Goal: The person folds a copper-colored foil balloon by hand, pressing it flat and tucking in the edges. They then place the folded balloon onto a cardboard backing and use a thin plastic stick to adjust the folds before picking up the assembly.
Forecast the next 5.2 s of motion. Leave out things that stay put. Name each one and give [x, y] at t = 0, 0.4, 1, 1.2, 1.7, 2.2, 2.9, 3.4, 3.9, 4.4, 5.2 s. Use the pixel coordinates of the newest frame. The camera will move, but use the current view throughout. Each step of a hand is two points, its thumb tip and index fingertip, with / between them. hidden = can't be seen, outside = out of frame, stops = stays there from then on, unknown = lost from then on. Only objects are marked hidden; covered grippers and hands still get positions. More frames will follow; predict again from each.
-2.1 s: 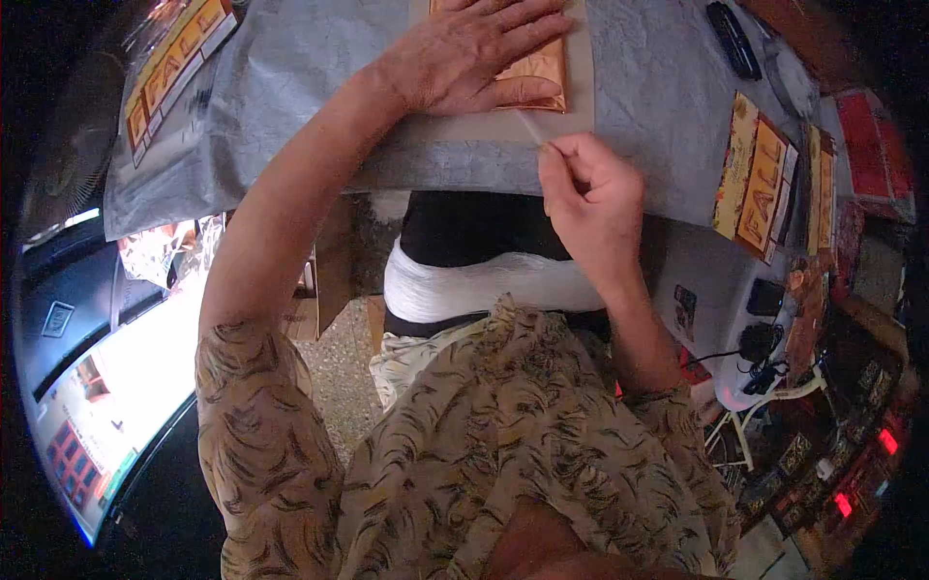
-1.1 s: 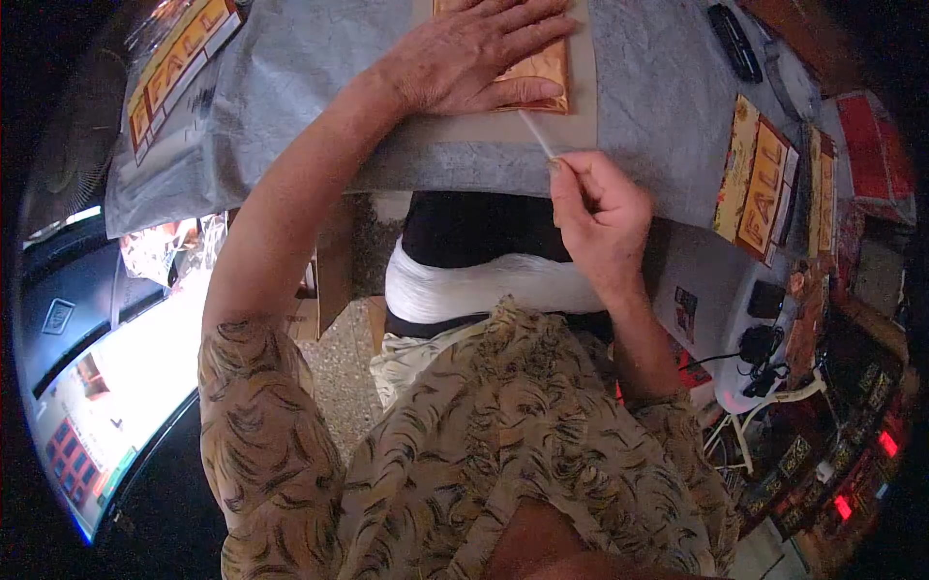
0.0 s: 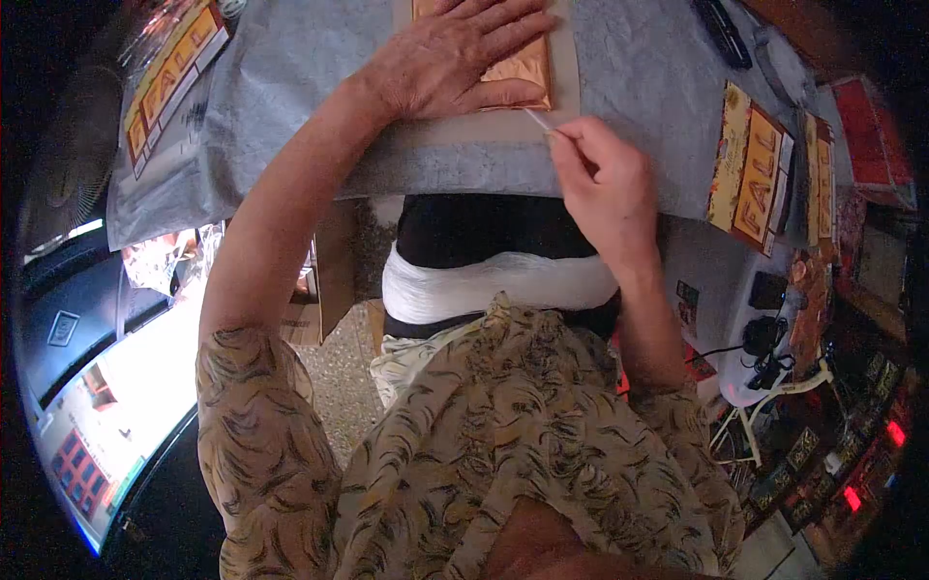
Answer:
folded copper foil balloon: [483, 46] [482, 45] [482, 46] [481, 47] [480, 48] [480, 48] [492, 45] [495, 38] [485, 35] [481, 33] [477, 23]
thin translucent plastic stick: [541, 123] [546, 147] [526, 134] [527, 130] [524, 128] [523, 114] [554, 119] hidden hidden hidden hidden
left hand: [542, 100]/[553, 12] [539, 95]/[554, 10] [536, 85]/[553, 11] [534, 85]/[555, 10] [534, 91]/[553, 10] [536, 91]/[554, 10] [530, 108]/[555, 13] [537, 116]/[562, 7] [535, 114]/outside [524, 110]/outside [506, 117]/outside
right hand: [554, 138]/[558, 136] [575, 172]/[572, 172] [552, 161]/[549, 160] [552, 159]/[550, 157] [541, 149]/[546, 153] [529, 124]/[535, 136] [567, 124]/[567, 137] [798, 86]/[800, 89] [530, 74]/[530, 26] [537, 109]/[533, 8] unknown

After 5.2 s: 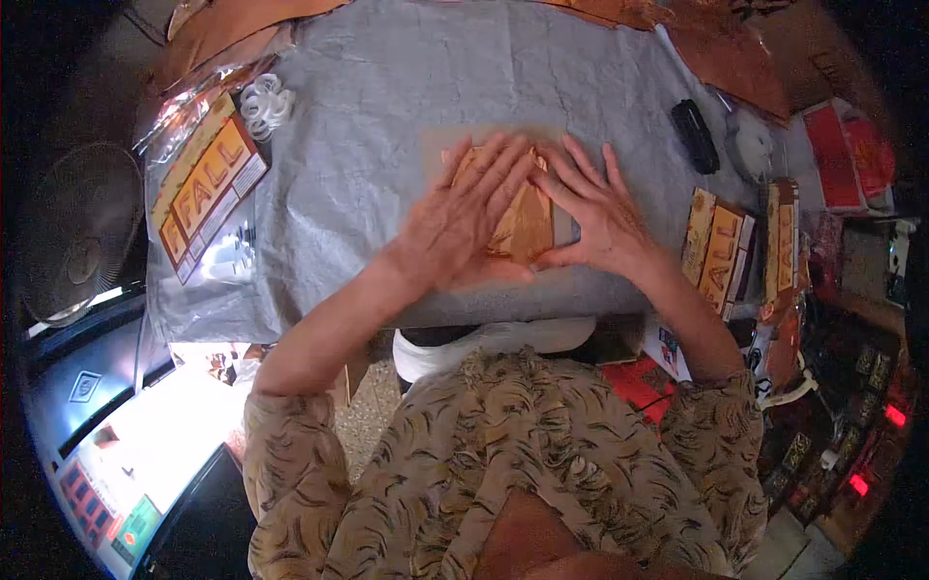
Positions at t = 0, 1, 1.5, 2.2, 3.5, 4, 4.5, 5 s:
folded copper foil balloon: [496, 202] [499, 203] [555, 185] [630, 262] [662, 261] [609, 208] [527, 223] [487, 199]
cardboard backing card: [495, 206] [503, 203] [540, 198] [612, 257] [647, 258] [602, 202] [525, 218] [488, 198]
left hand: [518, 277]/[525, 153] [523, 278]/[519, 157] [489, 205]/[497, 204] [601, 272]/[565, 278] [786, 186]/[786, 172] [736, 422]/[774, 394] outside [246, 325]/[238, 305]

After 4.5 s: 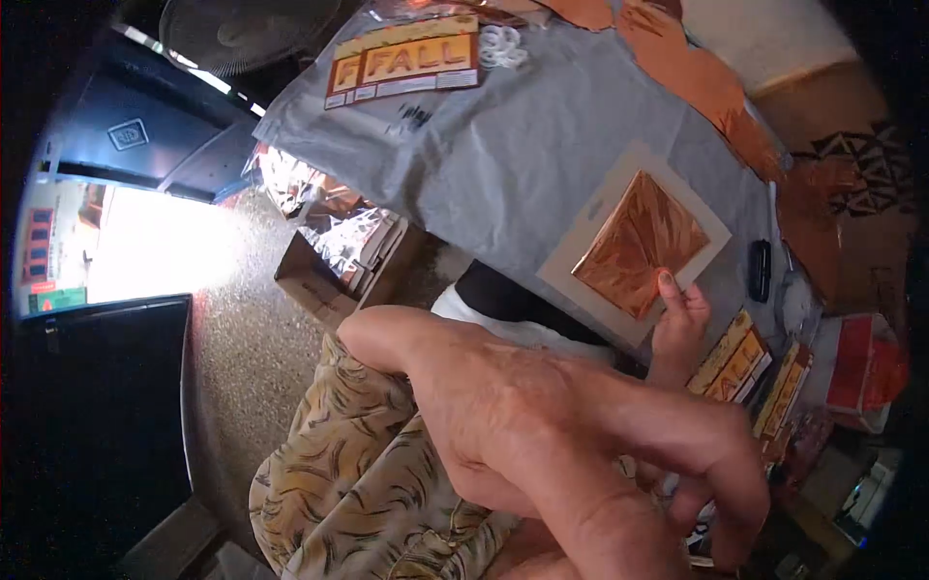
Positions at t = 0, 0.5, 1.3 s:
folded copper foil balloon: [640, 245] [621, 214] [621, 211]
cardboard backing card: [636, 245] [617, 215] [618, 211]
left hand: [743, 487]/[693, 523] [398, 160]/[410, 140] [350, 182]/[361, 151]
right hand: [667, 274]/[662, 273] [649, 243]/[647, 237] [651, 236]/[646, 234]

